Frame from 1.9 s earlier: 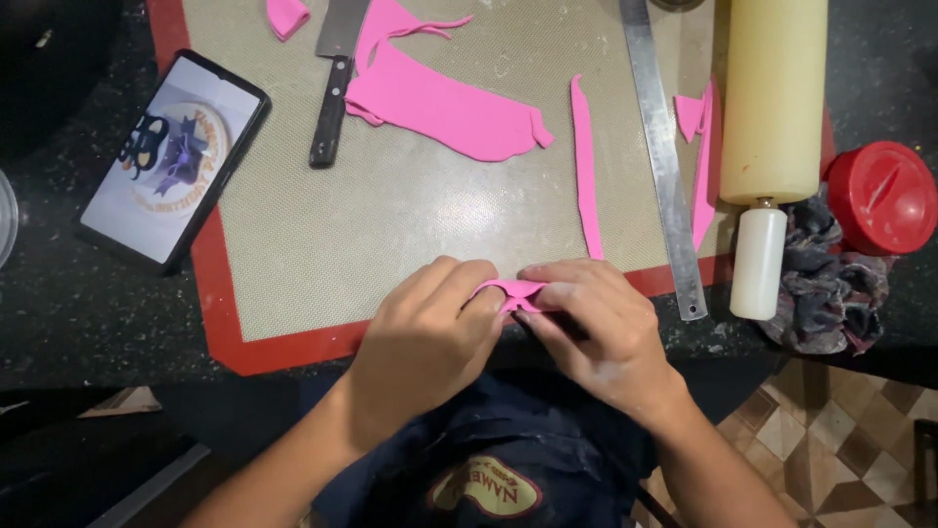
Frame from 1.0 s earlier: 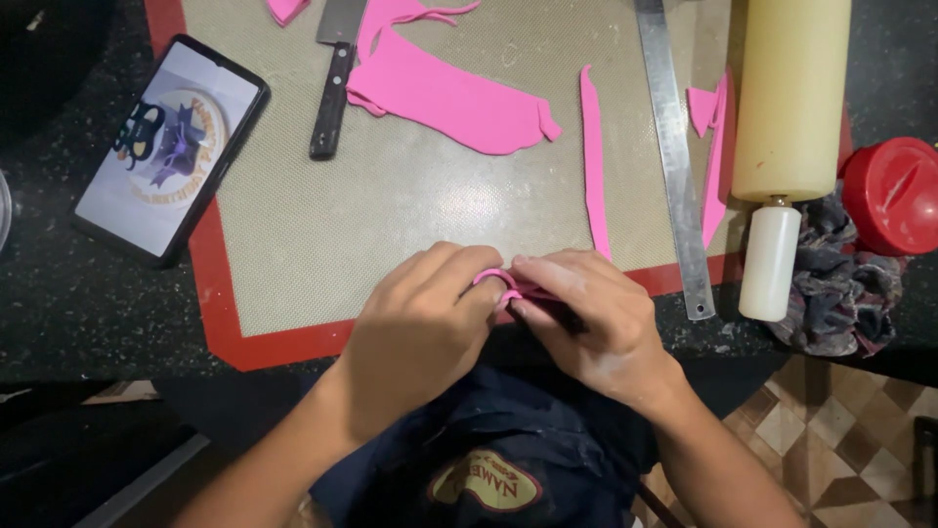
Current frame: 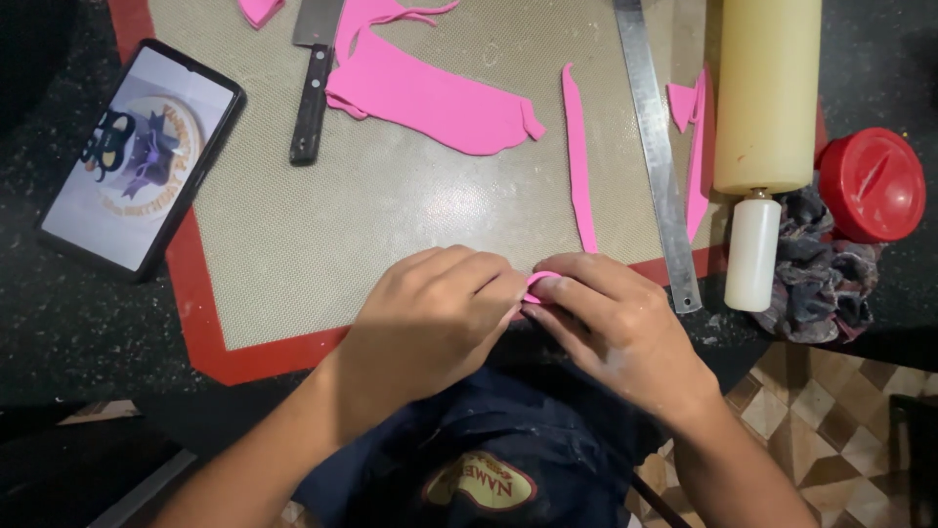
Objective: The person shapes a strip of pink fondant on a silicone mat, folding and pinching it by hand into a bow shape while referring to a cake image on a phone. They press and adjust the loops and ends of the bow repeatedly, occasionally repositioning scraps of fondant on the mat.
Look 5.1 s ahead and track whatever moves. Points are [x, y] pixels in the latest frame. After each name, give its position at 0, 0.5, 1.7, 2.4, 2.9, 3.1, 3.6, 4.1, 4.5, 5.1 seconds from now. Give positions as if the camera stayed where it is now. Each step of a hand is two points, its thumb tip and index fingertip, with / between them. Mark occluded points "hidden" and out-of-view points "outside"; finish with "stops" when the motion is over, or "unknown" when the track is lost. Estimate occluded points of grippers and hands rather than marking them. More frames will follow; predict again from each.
pink fondant bow: [529, 287] [532, 291] [492, 288] [495, 286] [494, 280] [501, 272] [492, 244] [495, 250] [495, 253] [502, 250]
left hand: [511, 309]/[509, 292] [514, 313]/[520, 291] [484, 315]/[481, 292] [485, 312]/[471, 297] [474, 302]/[468, 272] [466, 298]/[463, 273] [461, 283]/[464, 255] [471, 278]/[466, 251] [468, 280]/[470, 251] [459, 282]/[464, 262]
right hand: [534, 312]/[537, 285] [530, 317]/[535, 288] [506, 305]/[508, 275] [510, 307]/[507, 288] [499, 299]/[490, 261] [495, 290]/[488, 247] [490, 262]/[484, 203] [507, 273]/[508, 234] [502, 271]/[500, 238] [518, 281]/[521, 252]

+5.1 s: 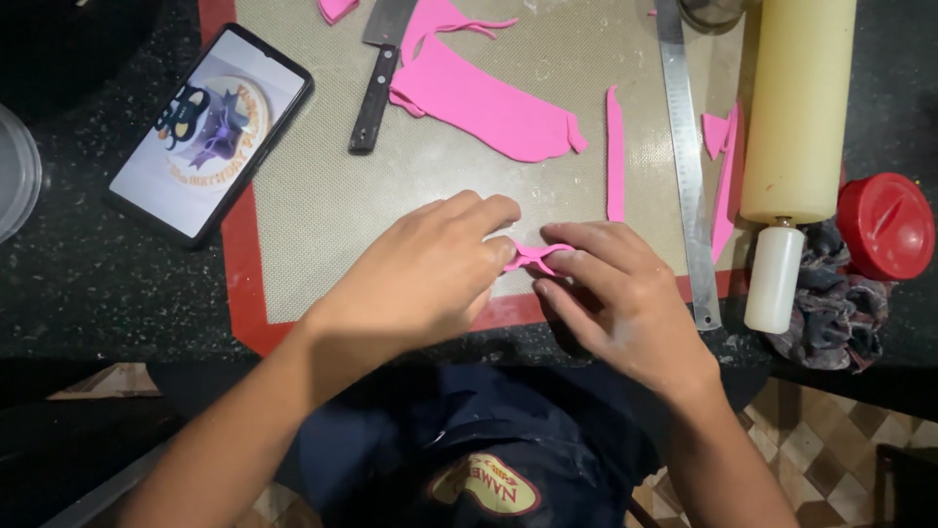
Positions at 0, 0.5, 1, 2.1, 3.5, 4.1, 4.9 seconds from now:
left hand: [490, 280]/[497, 262] [474, 281]/[497, 264] [484, 287]/[497, 266] [490, 286]/[504, 231] [472, 93]/[473, 34] [567, 141]/[603, 99] [562, 149]/[606, 104]
right hand: [545, 285]/[550, 258] [547, 288]/[549, 263] [544, 290]/[549, 266] [708, 222]/[703, 210] outside [622, 269]/[601, 145] [620, 282]/[616, 157]

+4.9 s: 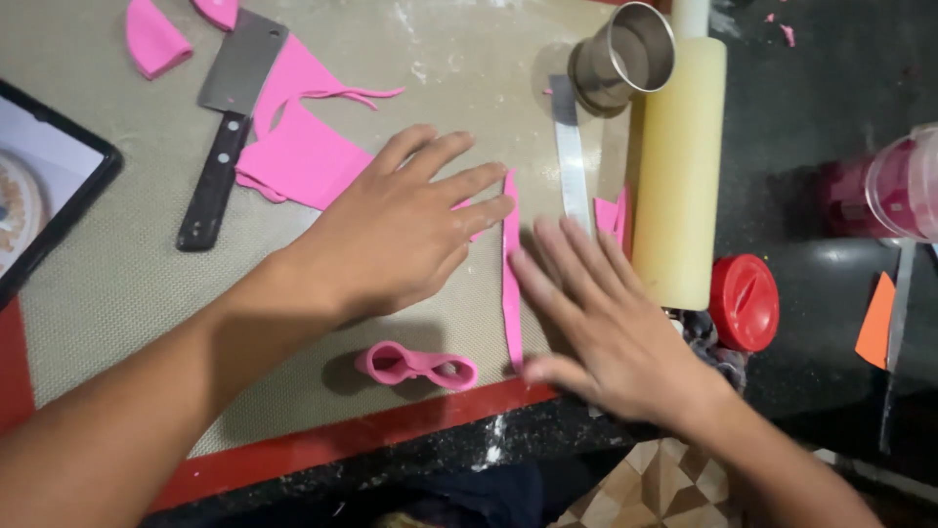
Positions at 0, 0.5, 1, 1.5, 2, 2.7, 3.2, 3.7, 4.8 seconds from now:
pink fondant bow: [418, 364] [418, 364] [418, 364] [418, 364] [418, 364] [418, 364] [415, 353] [422, 357] [512, 287]
left hand: [463, 244]/[507, 201] [468, 248]/[511, 205] [467, 249]/[513, 205] [470, 247]/[513, 202] [470, 245]/[516, 202] [477, 332]/[493, 251] [405, 383]/[450, 320] [419, 383]/[458, 330] [513, 306]/[541, 260]
right hand: [519, 390]/[516, 257] [512, 385]/[512, 263] [520, 427]/[520, 296] [514, 346]/[525, 224] [506, 347]/[523, 224] [571, 378]/[587, 340] [573, 368]/[581, 319] [549, 269]/[513, 234] [578, 245]/[553, 201]

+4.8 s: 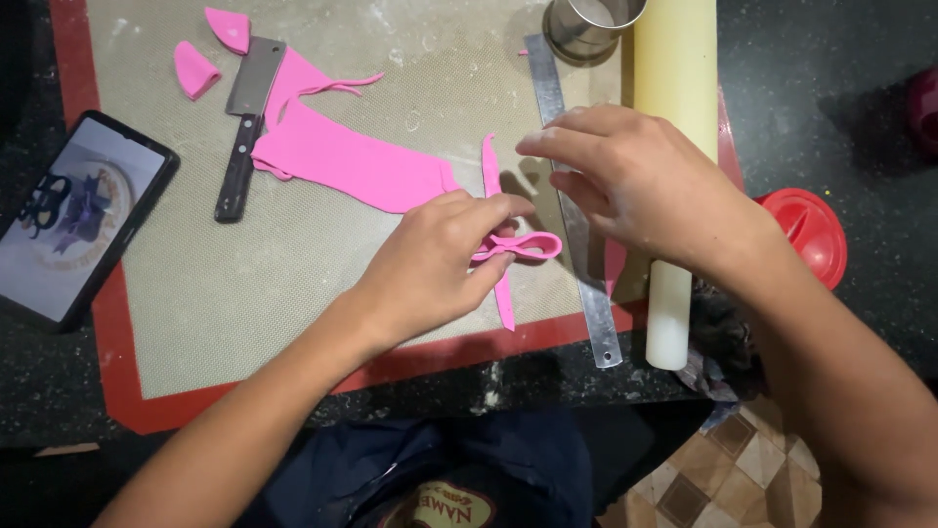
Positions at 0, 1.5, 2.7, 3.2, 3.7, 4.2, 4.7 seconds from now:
pink fondant bow: [513, 245] [509, 242] [509, 247] [508, 249] [506, 243] [504, 239] [502, 227]
left hand: [505, 257]/[525, 210] [502, 261]/[501, 222] [505, 267]/[505, 229] [509, 271]/[488, 202] [501, 262]/[505, 187] [500, 251]/[523, 183] [500, 231]/[508, 146]
right hand: [559, 190]/[523, 149] [507, 165]/[496, 144] [515, 175]/[505, 160] [519, 172]/[507, 154] [560, 249]/[549, 217] [545, 244]/[540, 204] [502, 156]/[483, 115]

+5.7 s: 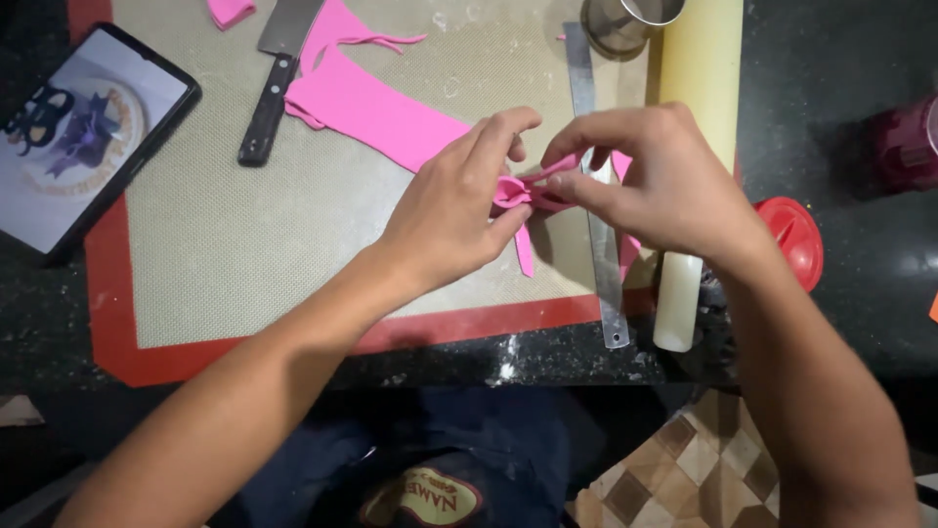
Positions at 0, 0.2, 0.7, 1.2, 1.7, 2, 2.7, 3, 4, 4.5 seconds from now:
pink fondant bow: [528, 192] [523, 192] [523, 192] [531, 188] [534, 191] [535, 192] [543, 198] [543, 204] [546, 218] [536, 217]
narrow pink fondant strip: [528, 186] [525, 187] [526, 190] [526, 204] [528, 205] [524, 209] [531, 234] [529, 240] [535, 256] [526, 255]
steel ruler: [596, 182] [596, 182] [596, 182] [596, 182] [596, 182] [596, 182] [605, 173] [612, 193] [636, 312] [643, 276]
left hand: [527, 206]/[532, 119] [522, 205]/[538, 117] [527, 204]/[550, 123] [518, 190]/[546, 120] [517, 199]/[544, 121] [516, 209]/[545, 121] [532, 215]/[567, 135] [532, 217]/[573, 141] [534, 221]/[579, 160] [533, 226]/[566, 162]
right hand: [563, 182]/[557, 158] [551, 192]/[545, 171] [554, 206]/[553, 184] [558, 243]/[530, 218] [552, 257]/[526, 223] [538, 263]/[523, 230] [586, 295]/[590, 238] [561, 328]/[597, 261] [636, 443]/[661, 375] [636, 385]/[658, 340]

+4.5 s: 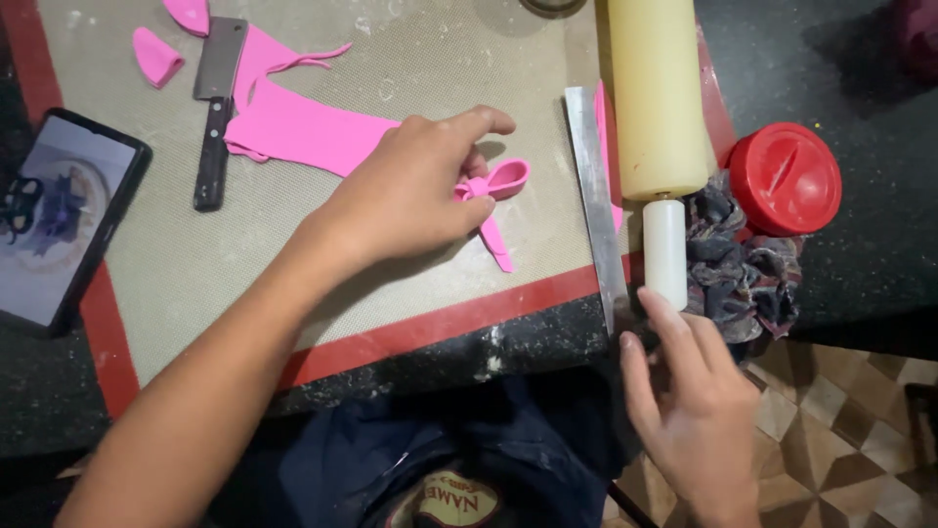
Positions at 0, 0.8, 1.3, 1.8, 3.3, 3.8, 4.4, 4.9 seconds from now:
pink fondant bow: [485, 186] [471, 236] [454, 251] [462, 242] [462, 259] [458, 252] [450, 249] [411, 257]
narrow pink fondant strip: [488, 227] [490, 267] [475, 270] [480, 278] [478, 274] [479, 274] [465, 266] [448, 253]
steel ruler: [599, 223] [620, 232] [620, 232] [620, 232] [620, 232] [620, 232] [626, 249] [613, 243]
left hand: [482, 196]/[505, 124] [463, 232]/[478, 164] [437, 248]/[456, 179] [466, 278]/[453, 177] [463, 280]/[468, 194] [480, 292]/[458, 167] [467, 285]/[454, 176] [432, 279]/[387, 173]
right hand: [629, 338]/[641, 288] [533, 310]/[548, 257] [534, 286]/[521, 257] [484, 305]/[494, 266] [498, 293]/[494, 245] [489, 297]/[480, 267] [582, 326]/[597, 274] [630, 382]/[610, 327]

